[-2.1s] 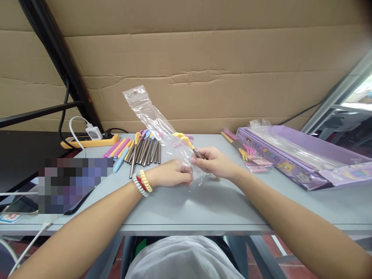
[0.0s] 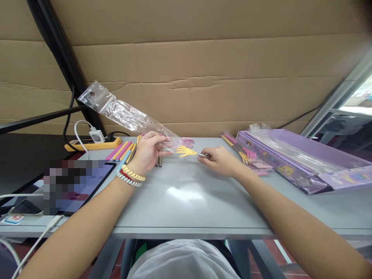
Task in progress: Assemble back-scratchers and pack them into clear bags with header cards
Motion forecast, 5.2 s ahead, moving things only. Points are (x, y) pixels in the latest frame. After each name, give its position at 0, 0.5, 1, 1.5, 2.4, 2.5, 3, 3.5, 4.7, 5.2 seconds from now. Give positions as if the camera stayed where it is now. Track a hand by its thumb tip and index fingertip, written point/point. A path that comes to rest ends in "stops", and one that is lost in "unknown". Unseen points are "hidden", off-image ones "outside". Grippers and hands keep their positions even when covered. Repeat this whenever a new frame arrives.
yellow back-scratcher: (203, 156) (203, 154) (206, 152) (207, 152) (198, 155) (198, 155) (197, 155) (196, 155) (193, 154) (192, 154)
long clear plastic bag: (137, 122) (136, 124) (138, 129) (143, 131) (119, 117) (113, 116) (132, 116) (114, 120) (115, 106) (132, 105)
left hand: (167, 138)/(161, 139) (168, 136)/(164, 138) (164, 133)/(164, 139) (167, 134)/(169, 143) (172, 137)/(173, 137) (172, 136)/(172, 136) (180, 144)/(176, 142) (177, 141)/(170, 137) (176, 138)/(167, 132) (175, 135)/(170, 135)
right hand: (199, 158)/(203, 161) (199, 157)/(205, 162) (200, 154)/(211, 160) (200, 154)/(210, 160) (200, 160)/(197, 156) (198, 160)/(200, 159) (198, 159)/(195, 161) (197, 159)/(197, 162) (194, 161)/(205, 166) (192, 161)/(202, 166)

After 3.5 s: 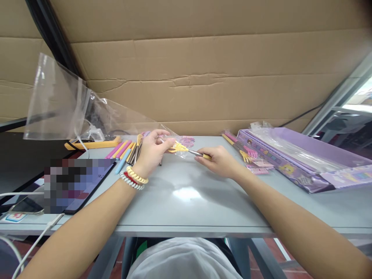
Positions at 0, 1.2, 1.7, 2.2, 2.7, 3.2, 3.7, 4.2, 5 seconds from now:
long clear plastic bag: (113, 118) (114, 104) (131, 103) (132, 94) (131, 97) (123, 91) (114, 90) (111, 89) (109, 92)
left hand: (177, 140)/(170, 135) (176, 137)/(167, 130) (175, 133)/(170, 134) (178, 136)/(175, 137) (166, 129)/(172, 138) (167, 130)/(172, 142) (170, 134)/(173, 147) (171, 135)/(173, 148) (176, 140)/(176, 157)
right hand: (197, 158)/(197, 161) (194, 160)/(205, 164) (192, 159)/(202, 164) (191, 159)/(202, 165) (191, 159)/(202, 165) (191, 159)/(203, 165) (191, 159)/(203, 165) (192, 158)/(203, 164) (194, 162)/(200, 166)

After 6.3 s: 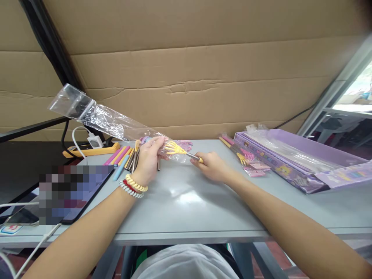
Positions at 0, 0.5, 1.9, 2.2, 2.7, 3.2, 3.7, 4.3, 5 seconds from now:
yellow back-scratcher: (194, 157) (193, 158) (170, 148) (171, 147) (169, 147) (168, 149) (170, 150) (167, 148) (170, 152)
long clear plastic bag: (119, 126) (123, 129) (129, 124) (134, 126) (143, 133) (146, 139) (158, 144) (152, 140) (158, 144)
left hand: (166, 137)/(168, 140) (171, 139)/(171, 141) (173, 144)/(182, 150) (170, 139)/(176, 143) (172, 140)/(175, 147) (154, 131)/(159, 139) (177, 144)/(176, 152) (170, 142)/(179, 150) (175, 142)/(177, 153)
right hand: (192, 160)/(201, 166) (192, 161)/(200, 167) (186, 167)/(191, 172) (188, 164)/(196, 169) (187, 165)/(196, 169) (188, 166)/(194, 167) (186, 170)/(187, 147) (188, 164)/(184, 159) (187, 172)/(183, 158)

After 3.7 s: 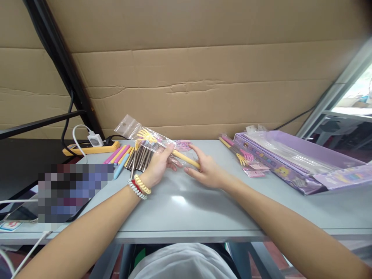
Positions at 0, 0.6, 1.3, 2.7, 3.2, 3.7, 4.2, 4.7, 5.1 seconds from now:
yellow back-scratcher: (170, 150) (167, 147) (170, 151) (172, 153) (172, 152) (172, 153) (173, 154) (167, 148) (160, 144)
left hand: (178, 143)/(176, 151) (171, 141)/(179, 150) (176, 142)/(177, 152) (181, 148)/(179, 158) (181, 147)/(179, 158) (182, 150)/(180, 163) (183, 152)/(180, 165) (174, 143)/(175, 152) (165, 137)/(163, 145)
right hand: (185, 170)/(187, 146) (188, 164)/(184, 158) (187, 172)/(183, 158) (191, 172)/(189, 168) (191, 171)/(191, 169) (191, 172)/(196, 171) (190, 173)/(195, 171) (191, 166)/(195, 167) (197, 153)/(194, 142)

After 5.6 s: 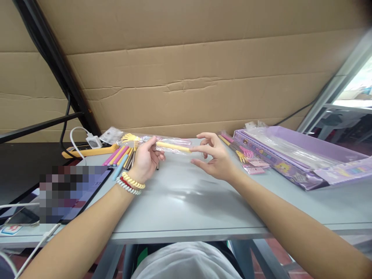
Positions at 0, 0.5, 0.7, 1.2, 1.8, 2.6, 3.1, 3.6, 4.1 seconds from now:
yellow back-scratcher: (155, 143) (156, 144) (160, 144) (165, 146) stops
long clear plastic bag: (149, 143) (151, 143) (156, 141) (161, 143) (162, 145) (162, 143) (164, 144) stops
left hand: (157, 137)/(158, 141) (157, 136)/(158, 143) (161, 136)/(163, 143) (182, 151)/(179, 160) (180, 147)/(178, 159) (182, 152)/(178, 158) (180, 150)/(177, 159) (181, 151)/(177, 160) (181, 149)/(179, 157)
right hand: (192, 160)/(191, 153) (193, 158)/(186, 153) (192, 159)/(188, 161) (191, 164)/(188, 168) (194, 158)/(188, 163) (189, 166)/(183, 169) (188, 173)/(185, 178) (190, 170)/(180, 175) (196, 166)/(182, 173)

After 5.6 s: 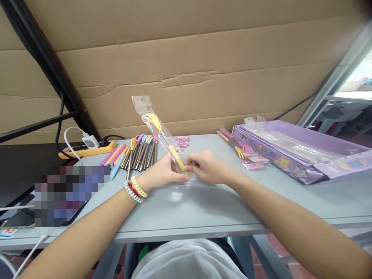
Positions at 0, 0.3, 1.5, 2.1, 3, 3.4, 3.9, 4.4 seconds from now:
right hand: (187, 168)/(189, 170) (186, 167)/(188, 169) (186, 172)/(187, 173) (186, 174)/(187, 174) (186, 172)/(196, 174) stops

